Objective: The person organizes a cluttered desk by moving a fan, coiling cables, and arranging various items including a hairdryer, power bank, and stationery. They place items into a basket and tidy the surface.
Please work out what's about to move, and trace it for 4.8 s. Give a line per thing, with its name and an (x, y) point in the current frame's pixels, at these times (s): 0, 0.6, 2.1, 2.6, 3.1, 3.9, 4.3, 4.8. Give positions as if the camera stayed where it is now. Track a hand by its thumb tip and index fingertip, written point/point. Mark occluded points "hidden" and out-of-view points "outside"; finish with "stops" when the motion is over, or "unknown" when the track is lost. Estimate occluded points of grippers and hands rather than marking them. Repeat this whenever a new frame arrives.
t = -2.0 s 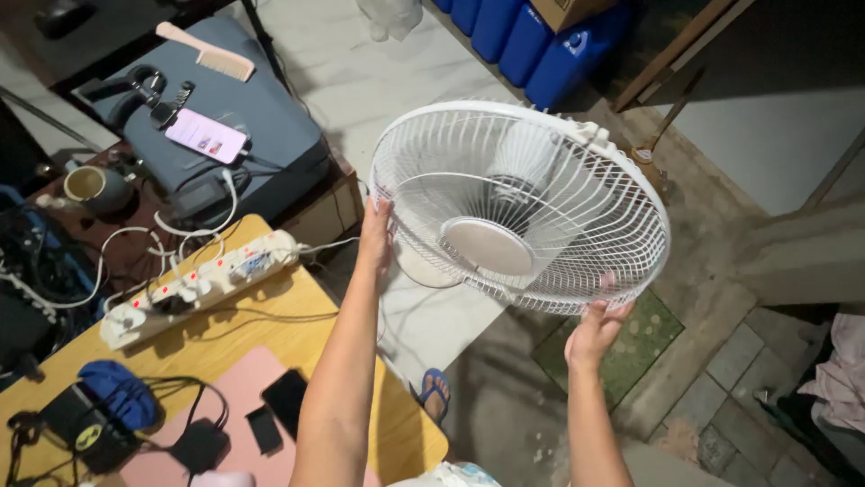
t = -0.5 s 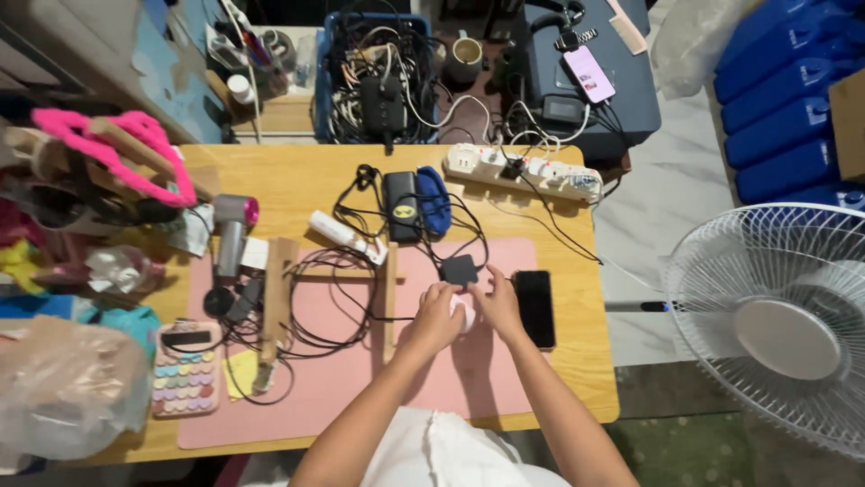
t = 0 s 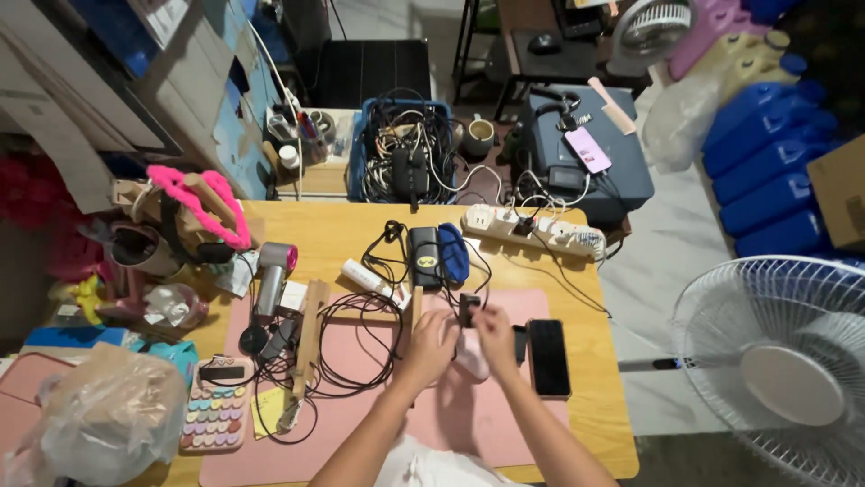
black power adapter with cord: (469, 310) (479, 339) (286, 396) (408, 431) (333, 369) (400, 394) (284, 378) (341, 407)
left hand: (455, 328)/(451, 313) (510, 346)/(516, 355) (208, 353)/(234, 344) (411, 364)/(424, 378) (235, 327)/(254, 337) (398, 346)/(407, 367) (201, 319)/(221, 331) (315, 322)/(332, 337)
right hand: (476, 315)/(474, 310) (501, 356)/(498, 323) (518, 268)/(510, 262) (442, 315)/(441, 311) (472, 320)/(468, 317) (451, 336)/(436, 321) (557, 297)/(553, 298) (471, 341)/(469, 310)

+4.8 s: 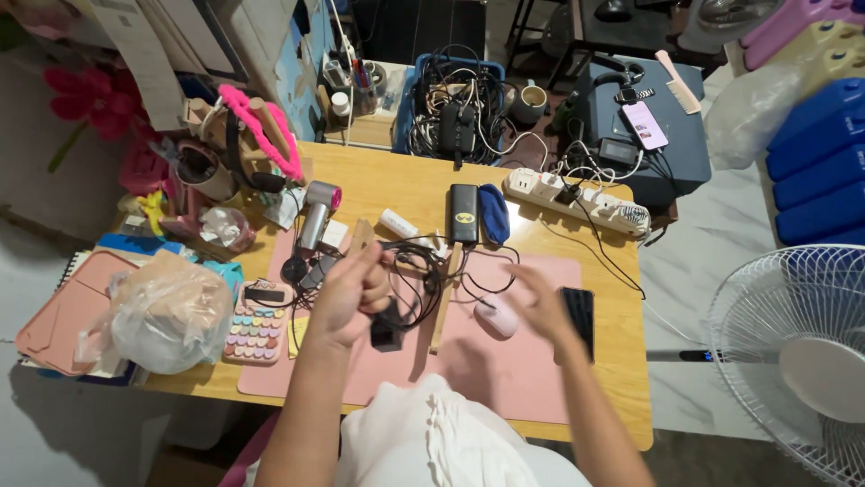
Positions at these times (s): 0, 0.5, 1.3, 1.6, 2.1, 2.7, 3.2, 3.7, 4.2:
black power adapter with cord: (387, 325) (356, 320) (353, 303) (339, 307) (337, 314) (439, 326) (360, 298) (447, 308) (423, 347)
left hand: (372, 244)/(385, 261) (308, 242)/(330, 257) (303, 232)/(320, 243) (278, 239)/(298, 250) (270, 244)/(293, 243) (442, 287)/(453, 290) (294, 238)/(305, 251) (441, 291)/(447, 297) (428, 277)/(441, 323)
right hand: (506, 297)/(508, 268) (460, 283)/(456, 281) (487, 372)/(465, 370) (504, 291)/(494, 289) (512, 294)/(512, 286) (476, 287)/(471, 284) (515, 270)/(507, 266) (461, 297)/(466, 302) (455, 286)/(450, 277)

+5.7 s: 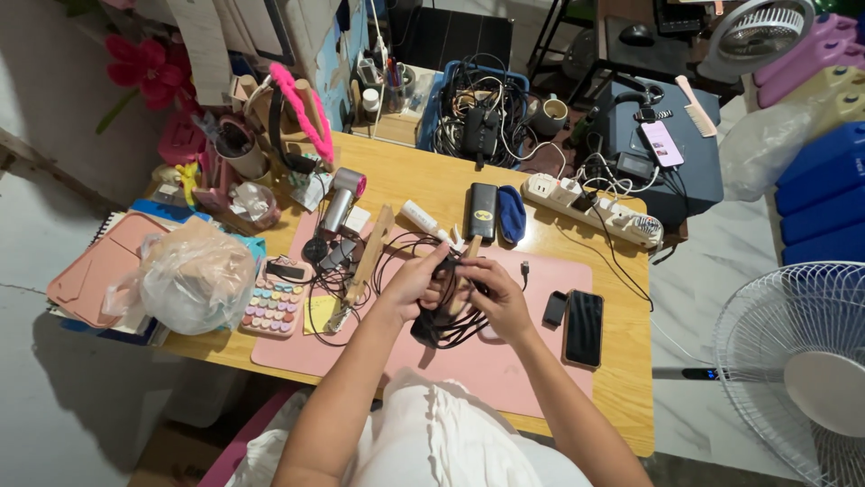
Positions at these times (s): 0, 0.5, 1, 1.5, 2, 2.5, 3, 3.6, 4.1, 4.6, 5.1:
black power adapter with cord: (435, 322) (426, 276) (483, 287) (485, 281) (494, 282) (519, 294) (561, 365) (562, 367) (578, 361) stops
small black rectangular device: (554, 310) (554, 310) (554, 310) (554, 310) (554, 310) (554, 310) (554, 310) (554, 303) (523, 301) (494, 306) (490, 295)
left hand: (443, 242)/(441, 273) (408, 211)/(412, 243) (450, 229)/(458, 264) (464, 232)/(473, 260) (463, 236)/(468, 267) (484, 244)/(489, 272) (557, 332)/(556, 339) (542, 338)/(548, 330) (517, 341)/(524, 334) (427, 281)/(388, 254) (429, 284)/(424, 278)
right hand: (467, 292)/(460, 274) (488, 337)/(459, 325) (494, 278)/(473, 287) (488, 306)/(489, 305) (506, 286)/(500, 277) (515, 312)/(523, 286) (585, 363)/(565, 352) (575, 394)/(574, 390) (530, 324)/(524, 319) (496, 313)/(492, 310) (498, 309)/(495, 301)

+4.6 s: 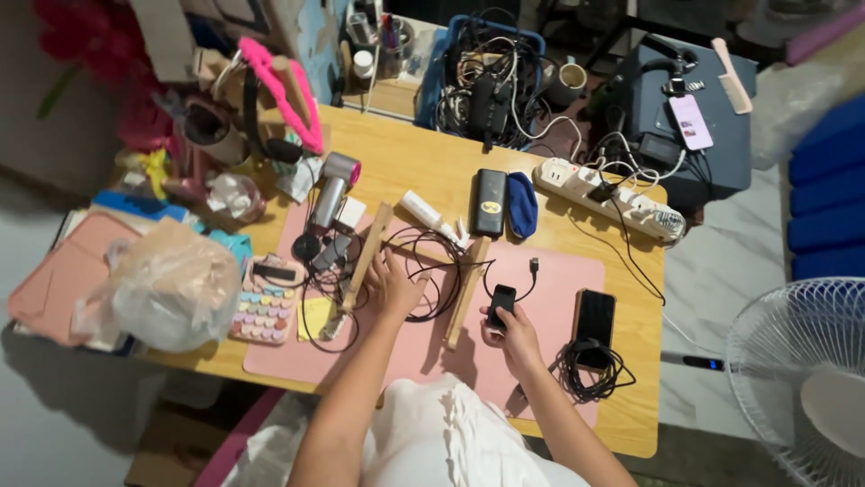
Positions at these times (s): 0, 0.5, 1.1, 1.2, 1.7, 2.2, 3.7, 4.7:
small black rectangular device: (501, 306) (498, 294) (537, 159) (525, 145) hidden hidden hidden hidden
black USB cable: (422, 273) (434, 291) (442, 154) (433, 140) (456, 156) (472, 161) (578, 342) (549, 281)
pink computer mouse: (493, 334) (493, 334) (493, 334) (493, 334) hidden hidden (525, 324) (517, 329)
left hand: (428, 275)/(385, 246) (430, 275)/(424, 268) (412, 98)/(414, 112) (405, 96)/(412, 109) (446, 92)/(454, 105) (462, 140)/(465, 152) (528, 325)/(549, 306) (527, 287)/(538, 307)
right hand: (502, 310)/(497, 306) (504, 306)/(501, 296) (544, 174)/(542, 165) (532, 158)/(529, 156) (495, 86)/(494, 84) (491, 165)/(484, 154) (642, 335)/(618, 339) (543, 286)/(568, 251)

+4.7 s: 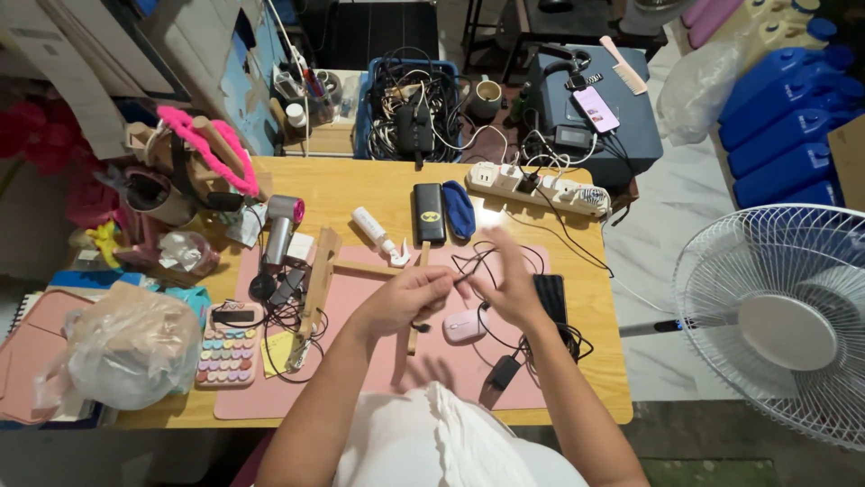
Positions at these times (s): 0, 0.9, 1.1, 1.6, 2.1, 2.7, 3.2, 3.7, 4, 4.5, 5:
black USB cable: (473, 271) (459, 297) (413, 264) (447, 292) (391, 249) (414, 288) (424, 285) (397, 246) (410, 244) (426, 319) (378, 262)
left hand: (445, 277)/(462, 294) (440, 288)/(444, 307) (364, 247)/(397, 243) (453, 302)/(454, 314) (381, 238)/(388, 236) (375, 260)/(397, 277) (450, 301)/(441, 308) (355, 225)/(370, 236) (412, 240)/(445, 249) (425, 302)/(419, 322) (334, 245)/(343, 268)
right hand: (475, 279)/(490, 242) (485, 291)/(485, 292) (522, 266)/(519, 262) (469, 301)/(469, 308) (485, 311)/(468, 302) (498, 281)/(493, 283) (461, 321)/(463, 320) (464, 302)/(453, 291) (453, 341)/(434, 335) (497, 313)/(488, 303) (529, 275)/(524, 294)

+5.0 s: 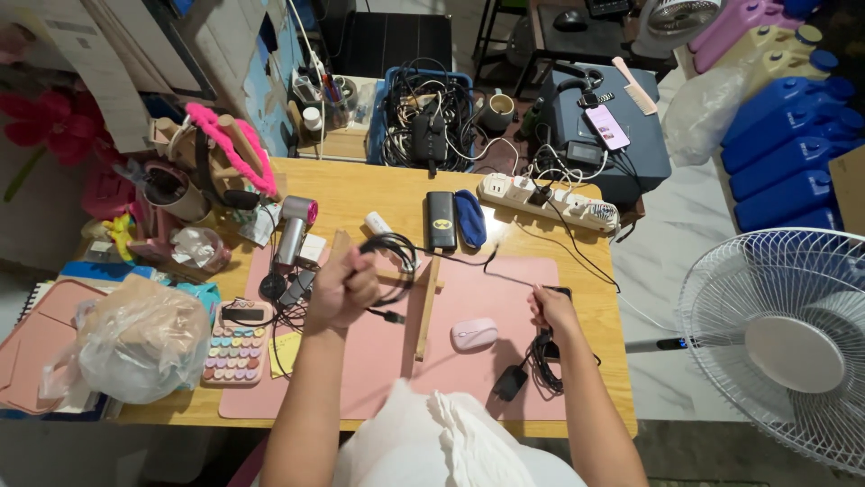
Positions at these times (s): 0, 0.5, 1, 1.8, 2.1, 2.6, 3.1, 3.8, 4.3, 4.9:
black USB cable: (389, 264) (395, 252) (409, 271) (375, 262) (426, 271) (424, 272) (406, 259) (403, 273) stops
left hand: (349, 245)/(357, 268) (363, 229)/(370, 255) (377, 247)/(382, 269) (350, 239)/(363, 257) (447, 282)/(431, 286) (445, 291)/(438, 284) (411, 257)/(406, 269) (386, 247)/(380, 268) (373, 246)/(366, 272) (363, 244)/(370, 278)
right hand: (537, 284)/(532, 302) (515, 296)/(523, 274) (456, 266)/(457, 240) (457, 265)/(456, 269) (472, 265)/(470, 274) (472, 270)/(469, 280) (458, 287)/(459, 283) (517, 240)/(502, 234) (535, 250)/(538, 236) (454, 266)/(446, 265)

